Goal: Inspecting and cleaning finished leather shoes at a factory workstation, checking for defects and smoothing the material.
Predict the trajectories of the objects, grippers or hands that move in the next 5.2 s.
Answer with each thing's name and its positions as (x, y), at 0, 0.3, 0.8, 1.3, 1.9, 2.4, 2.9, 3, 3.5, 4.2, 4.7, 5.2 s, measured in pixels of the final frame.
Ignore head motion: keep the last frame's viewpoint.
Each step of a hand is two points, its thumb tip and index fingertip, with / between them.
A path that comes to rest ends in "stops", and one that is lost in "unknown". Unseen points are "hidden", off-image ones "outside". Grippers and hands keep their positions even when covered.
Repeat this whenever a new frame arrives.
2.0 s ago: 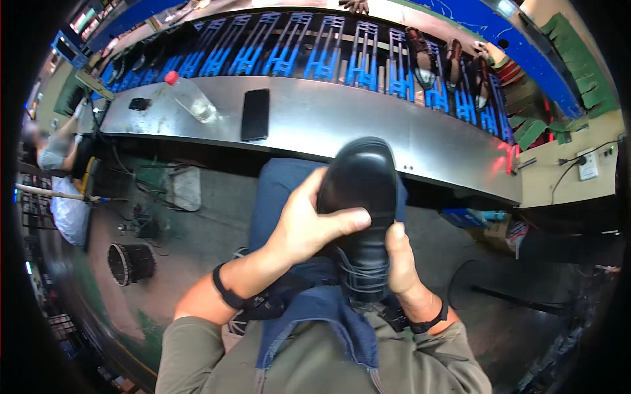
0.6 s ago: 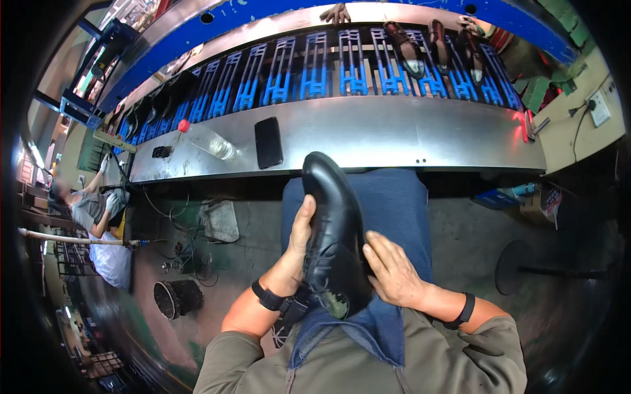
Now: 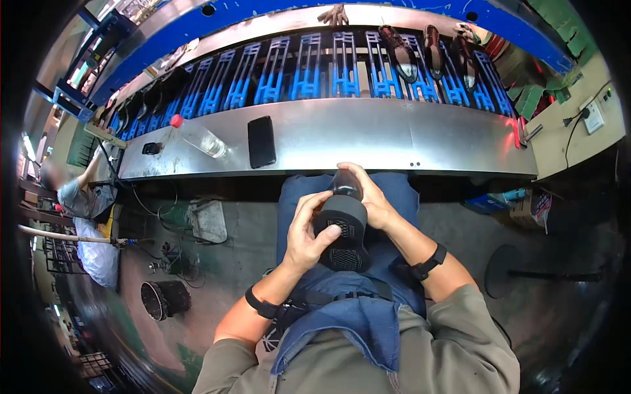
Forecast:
black leather lace-up shoe: (343, 219) (348, 200) (347, 201) (350, 195) (402, 260) (366, 225) (337, 230) (342, 236) (351, 226) (396, 220) (312, 112) (265, 74)
left hand: (335, 230)/(324, 193) (350, 214)/(338, 186) (350, 188)/(339, 173) (354, 191)/(344, 165) (361, 269)/(390, 219) (385, 247)/(321, 176) (303, 209)/(343, 201) (310, 219)/(341, 210) (302, 207)/(347, 209) (376, 248)/(381, 203) (309, 88)/(304, 92) (271, 101)/(269, 82)
right hand: (335, 202)/(340, 162) (354, 179)/(356, 162) (354, 189)/(360, 172) (362, 158)/(352, 158) (436, 193)/(402, 186) (409, 265)/(381, 200) (362, 236)/(377, 173) (337, 227)/(354, 170) (412, 231)/(401, 208) (434, 189)/(415, 193) (413, 106)/(412, 107) (394, 66)/(400, 69)

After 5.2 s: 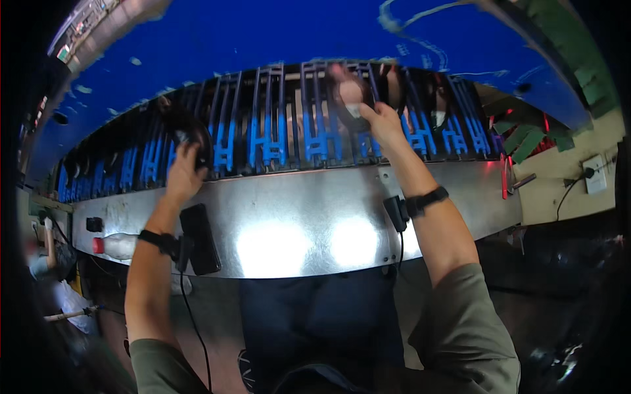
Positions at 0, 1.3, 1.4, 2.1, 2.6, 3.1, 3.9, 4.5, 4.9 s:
black leather lace-up shoe: (185, 130) (78, 182) stops
black leather lace-up shoe: (349, 97) (450, 220) (447, 227) hidden outside hidden hidden hidden hidden
black rubber shoe sole: hidden hidden hidden (260, 332) (255, 376) outside outside outside outside
left hand: (197, 171)/(190, 146) (579, 65)/(574, 49) (614, 192)/(618, 165) (214, 310)/(204, 298) (180, 347)/(213, 326) outside outside outside outside
right hand: (358, 109)/(364, 109) (403, 232)/(421, 214) (403, 231)/(421, 213) (391, 363)/(404, 340) (395, 348)/(366, 342) outside/(323, 379) outside/(326, 381) outside/(325, 383) outside/(328, 378)

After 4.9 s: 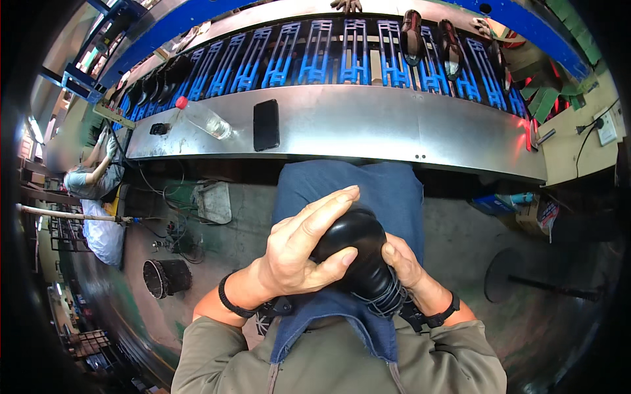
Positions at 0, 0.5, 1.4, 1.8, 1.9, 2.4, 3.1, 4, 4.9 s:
black leather lace-up shoe: (361, 258) (397, 235) (342, 210) (311, 230) (312, 229) (298, 223) (309, 247) (318, 242) (341, 232)
black rubber shoe sole: (354, 210) (383, 198) (361, 217) (350, 226) (353, 229) (344, 223) (349, 238) (352, 240) (382, 229)
left hand: (354, 251)/(348, 193) (392, 246)/(379, 166) (342, 203)/(329, 158) (288, 189)/(325, 178) (290, 195)/(324, 171) (260, 162)/(298, 137) (260, 183)/(308, 165) (257, 170)/(308, 166) (313, 164)/(343, 176)
right hand: (385, 246)/(353, 232) (393, 223)/(378, 214) (369, 218)/(358, 206) (330, 198)/(337, 164) (324, 198)/(327, 156) (302, 192)/(303, 141) (318, 254)/(309, 179) (337, 231)/(326, 181) (391, 241)/(392, 213)

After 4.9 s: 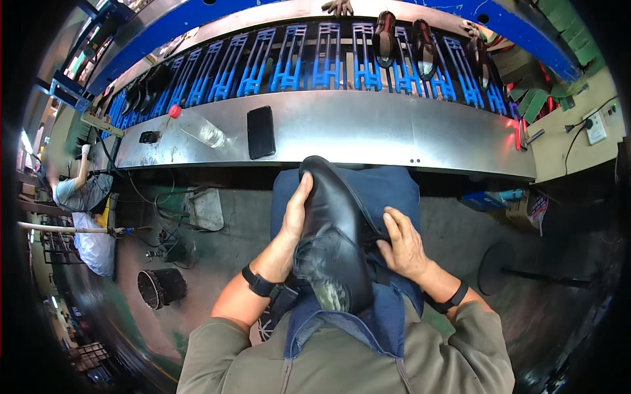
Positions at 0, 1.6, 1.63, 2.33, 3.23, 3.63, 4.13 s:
black leather lace-up shoe: (333, 236) (340, 138) (340, 138) (351, 171) (388, 210) (358, 224) (335, 211)
black rubber shoe sole: (373, 231) (350, 177) (350, 176) hidden (361, 212) (330, 211) (361, 196)
left hand: (303, 171)/(333, 181) (349, 184)/(338, 166) (349, 185)/(338, 166) (355, 225)/(361, 165) (359, 232)/(352, 165) (375, 243)/(311, 177) (318, 208)/(329, 189)
right hand: (382, 242)/(382, 216) (357, 187)/(362, 164) (357, 188)/(362, 165) (371, 209)/(349, 187) (421, 244)/(401, 189) (389, 270)/(381, 206) (336, 221)/(352, 180)

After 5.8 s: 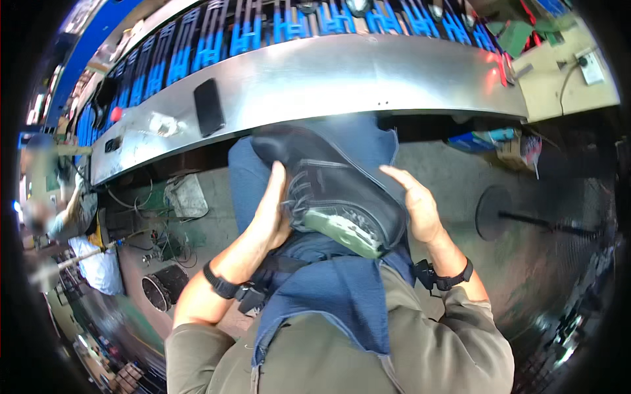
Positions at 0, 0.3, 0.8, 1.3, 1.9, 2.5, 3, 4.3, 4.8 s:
black leather lace-up shoe: (330, 192) (351, 220) (365, 177) (216, 43) (85, 88) stops
black leather lace-up shoe: outside outside outside outside outside (382, 22) (470, 37) (252, 291) (257, 286)
black rubber shoe sole: (347, 163) (369, 196) (380, 156) hidden hidden hidden hidden hidden hidden
black rubber shoe sole: hidden hidden hidden hidden hidden hidden (245, 191) (240, 208) (245, 206)
left hand: (279, 164)/(302, 163) (310, 226)/(352, 185) (330, 210)/(364, 151) (211, 20)/(210, 28) (303, 12)/outside unknown
right hand: (390, 183)/(380, 160) (399, 197)/(387, 190) (433, 140)/(401, 147) (304, 9)/(319, 0) (372, 79)/(372, 54) (370, 98)/(379, 75) (358, 56)/(362, 14) (337, 238)/(295, 220) (338, 235)/(298, 223)

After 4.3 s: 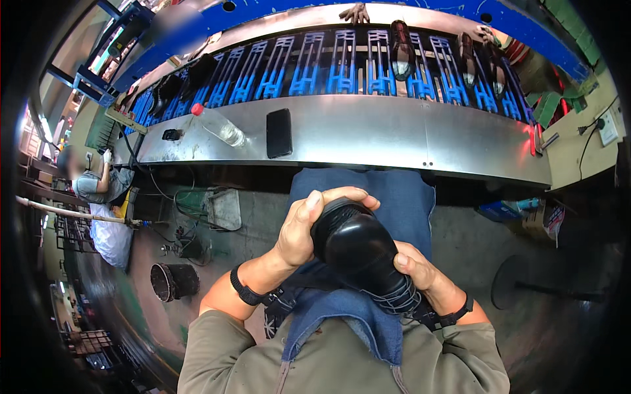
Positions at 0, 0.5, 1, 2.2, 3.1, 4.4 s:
black leather lace-up shoe: (367, 258) (365, 261) (365, 260) (395, 253) (414, 246) (344, 237)
black rubber shoe sole: (333, 217) (342, 215) (346, 216) (374, 215) (403, 208) (386, 250)
left hand: (306, 187)/(361, 195) (319, 199)/(369, 202) (322, 202)/(371, 203) (393, 248)/(376, 190) (393, 233)/(396, 189) (320, 206)/(351, 191)
right hand: (396, 256)/(357, 243) (396, 254)/(359, 245) (397, 252)/(361, 245) (421, 247)/(383, 243) (440, 221)/(398, 216) (347, 214)/(357, 174)

